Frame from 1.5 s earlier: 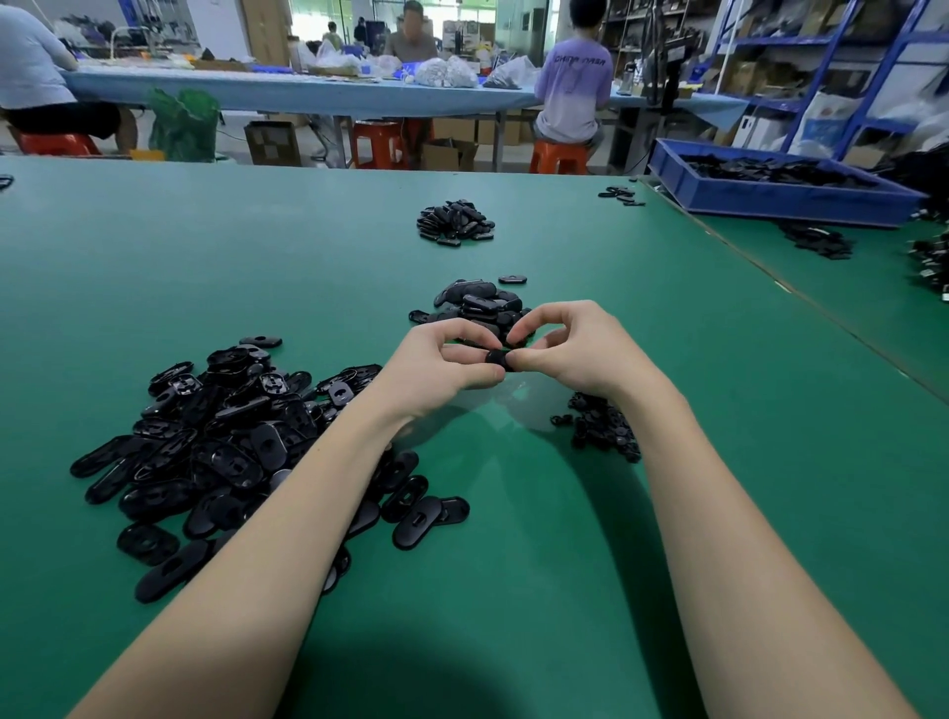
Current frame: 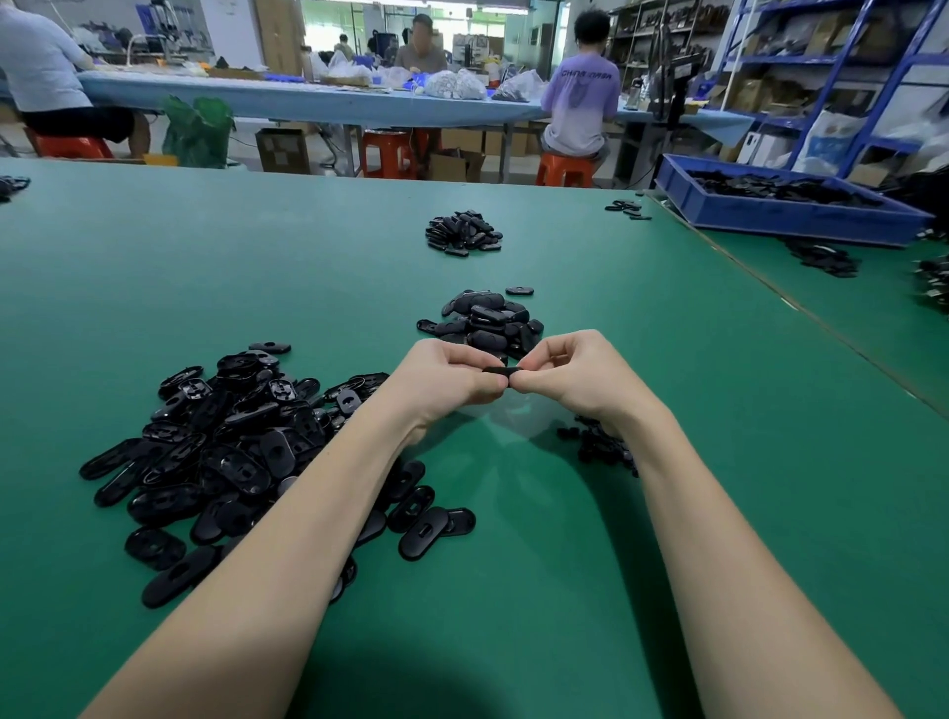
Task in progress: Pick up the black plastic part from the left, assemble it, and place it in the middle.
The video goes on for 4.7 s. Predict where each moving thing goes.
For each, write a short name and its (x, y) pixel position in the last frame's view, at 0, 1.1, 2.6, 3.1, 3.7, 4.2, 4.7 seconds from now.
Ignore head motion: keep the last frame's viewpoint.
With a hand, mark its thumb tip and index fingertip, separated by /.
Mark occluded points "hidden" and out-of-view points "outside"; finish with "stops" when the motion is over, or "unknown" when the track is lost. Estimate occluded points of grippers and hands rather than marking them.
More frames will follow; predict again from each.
black oval plastic part: (501, 371) (486, 303) hidden hidden hidden hidden hidden
black oval plastic part: hidden (448, 393) (492, 376) (497, 373) (502, 372) (494, 369) (494, 370)
left hand: (501, 388)/(501, 372) (437, 347)/(457, 347) (474, 384)/(492, 368) (480, 386)/(490, 366) (491, 388)/(503, 366) stops
right hand: (511, 379)/(524, 380) (499, 300)/(495, 297) (553, 421)/(550, 412) (525, 376)/(511, 376) (509, 369)/(516, 365) (496, 368)/(516, 371) (504, 375)/(508, 376)

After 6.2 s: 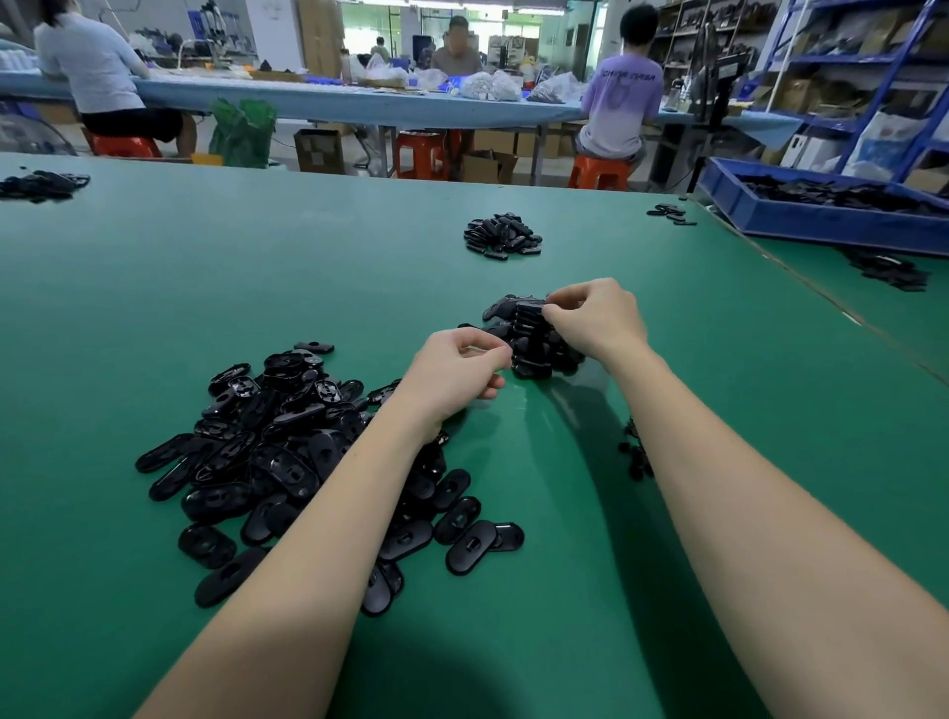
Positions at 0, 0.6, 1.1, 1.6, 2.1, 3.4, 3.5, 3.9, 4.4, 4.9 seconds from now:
black oval plastic part: hidden (454, 408) (454, 408) (467, 402) (534, 368) (538, 358) (535, 359) (547, 360) (546, 362) (536, 368)
left hand: (503, 350)/(509, 354) (468, 338)/(495, 347) (478, 319)/(497, 338) (481, 327)/(498, 342) (518, 367)/(529, 361) (540, 378)/(536, 356) (541, 375)/(537, 348) (546, 380)/(559, 346) (547, 380)/(553, 352) (538, 386)/(536, 365)
right hand: (550, 304)/(545, 300) (529, 380)/(523, 383) (475, 404)/(473, 400) (468, 404)/(466, 399) (556, 350)/(543, 367) (549, 379)/(545, 376) (550, 376)/(548, 373) (564, 372)/(562, 364) (548, 360)/(563, 365) (547, 375)/(554, 375)

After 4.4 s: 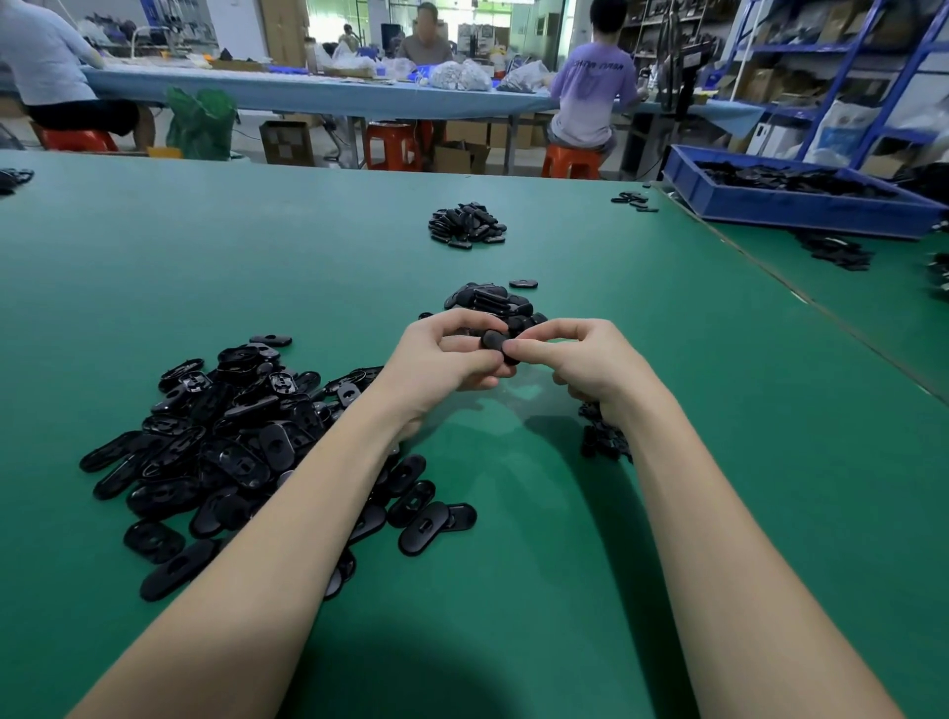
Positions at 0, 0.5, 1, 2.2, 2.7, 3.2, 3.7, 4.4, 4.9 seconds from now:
left hand: (500, 363)/(505, 335) (493, 370)/(491, 350) (492, 363)/(493, 349) (419, 323)/(447, 328) (400, 376)/(399, 360) (392, 353)/(412, 352) (455, 348)/(486, 340) (465, 366)/(484, 355) (473, 369)/(484, 356)
right hand: (501, 343)/(517, 348) (502, 359)/(508, 359) (500, 359)/(509, 357) (509, 343)/(501, 346) (482, 364)/(476, 374) (471, 374)/(464, 383) (564, 365)/(552, 372) (571, 395)/(565, 390) (537, 390)/(548, 387)

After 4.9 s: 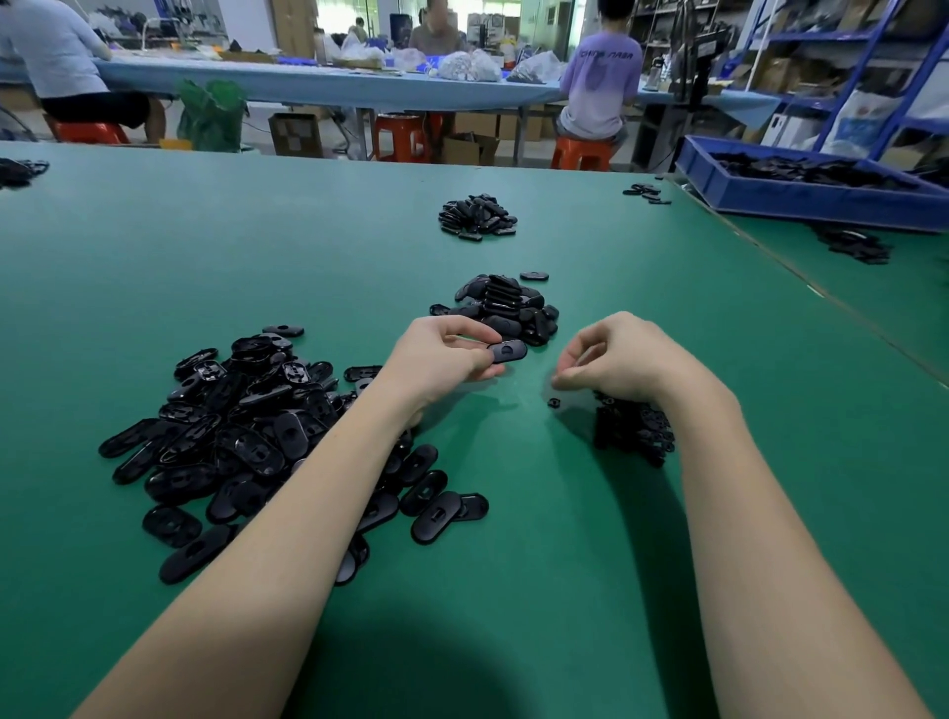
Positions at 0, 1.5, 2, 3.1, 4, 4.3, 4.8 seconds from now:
left hand: (484, 360)/(496, 347) (503, 349)/(508, 337) (505, 353)/(512, 341) (507, 357)/(505, 342) (510, 362)/(505, 346) stops
right hand: (549, 382)/(560, 379) (526, 341)/(528, 340) (522, 348)/(529, 342) (517, 349)/(526, 350) stops

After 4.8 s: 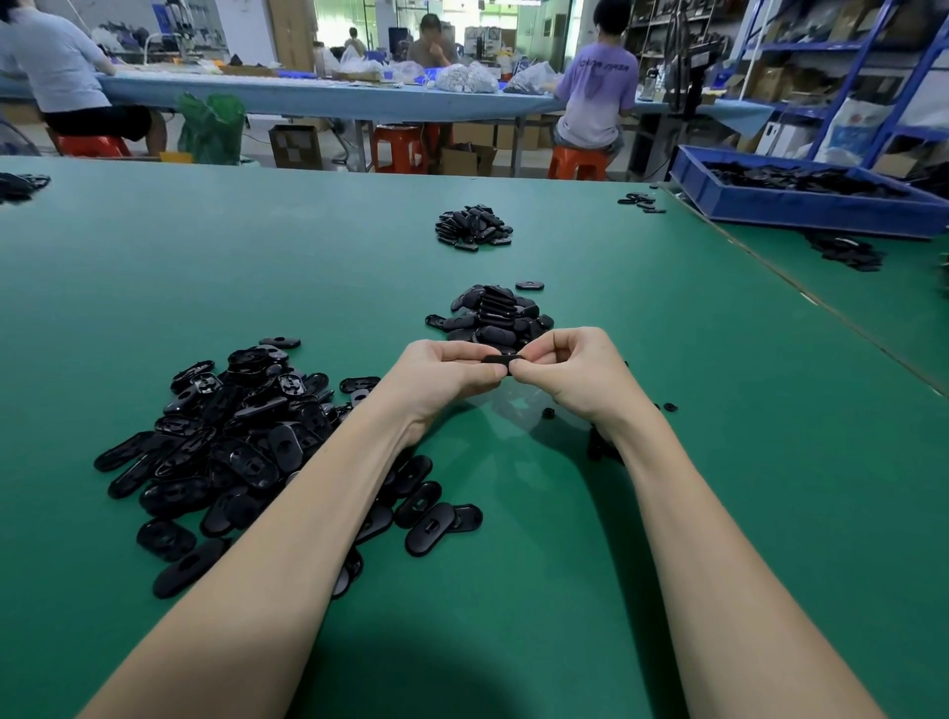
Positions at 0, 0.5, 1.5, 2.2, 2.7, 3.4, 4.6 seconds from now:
black oval plastic part: (500, 360) (499, 365) (498, 303) hidden hidden hidden hidden
black oval plastic part: hidden hidden hidden hidden hidden (399, 419) (477, 342)
small round black insert: (549, 414) (549, 414) (549, 414) (549, 414) hidden hidden (507, 355)
left hand: (501, 379)/(497, 362) (500, 384)/(495, 367) (478, 335)/(475, 329) (442, 324)/(464, 325) (417, 313)/(440, 329) (434, 420)/(416, 404) (464, 368)/(479, 331)
right hand: (511, 366)/(520, 364) (509, 372)/(518, 370) (513, 308)/(519, 304) (519, 305)/(513, 308) (412, 431)/(397, 410) (445, 415)/(445, 404) (509, 359)/(513, 362)

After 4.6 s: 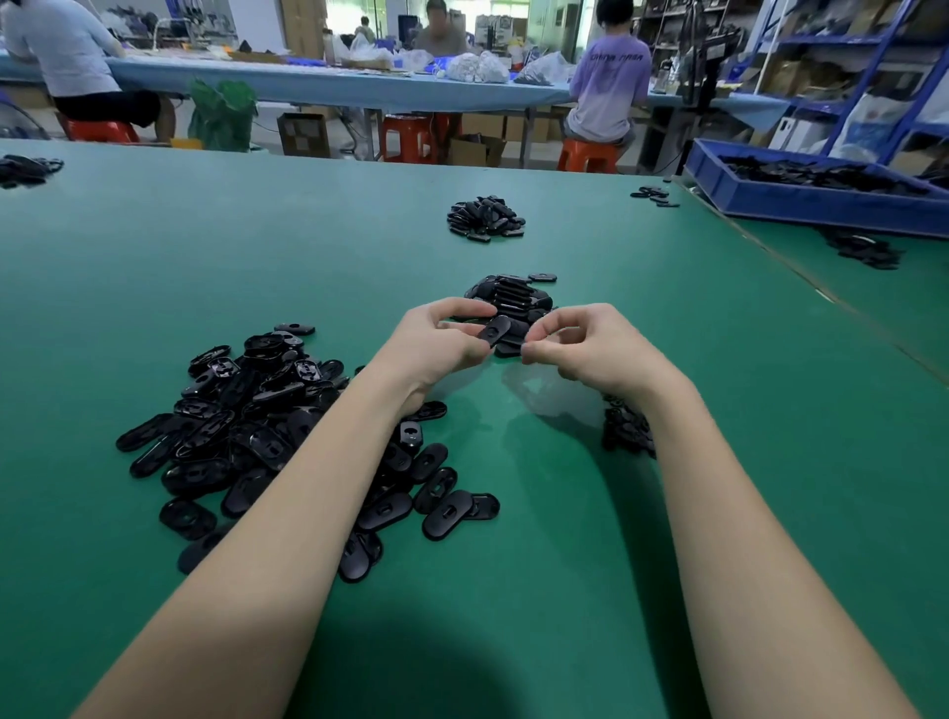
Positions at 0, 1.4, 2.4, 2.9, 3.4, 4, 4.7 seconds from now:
black oval plastic part: (492, 332) (508, 330) (497, 334) (498, 336) (553, 323) hidden hidden
black oval plastic part: (426, 411) (426, 411) (426, 411) (426, 411) (426, 411) (426, 411) (520, 347)
left hand: (479, 357)/(495, 321) (504, 346)/(513, 318) (502, 351)/(502, 333) (497, 350)/(497, 333) (466, 326)/(479, 329) (442, 386)/(450, 378) (501, 355)/(521, 332)
right hand: (524, 349)/(529, 353) (517, 339)/(525, 332) (510, 342)/(517, 339) (506, 347)/(513, 337) (559, 304)/(568, 308) (536, 343)/(530, 349) (587, 360)/(587, 371)

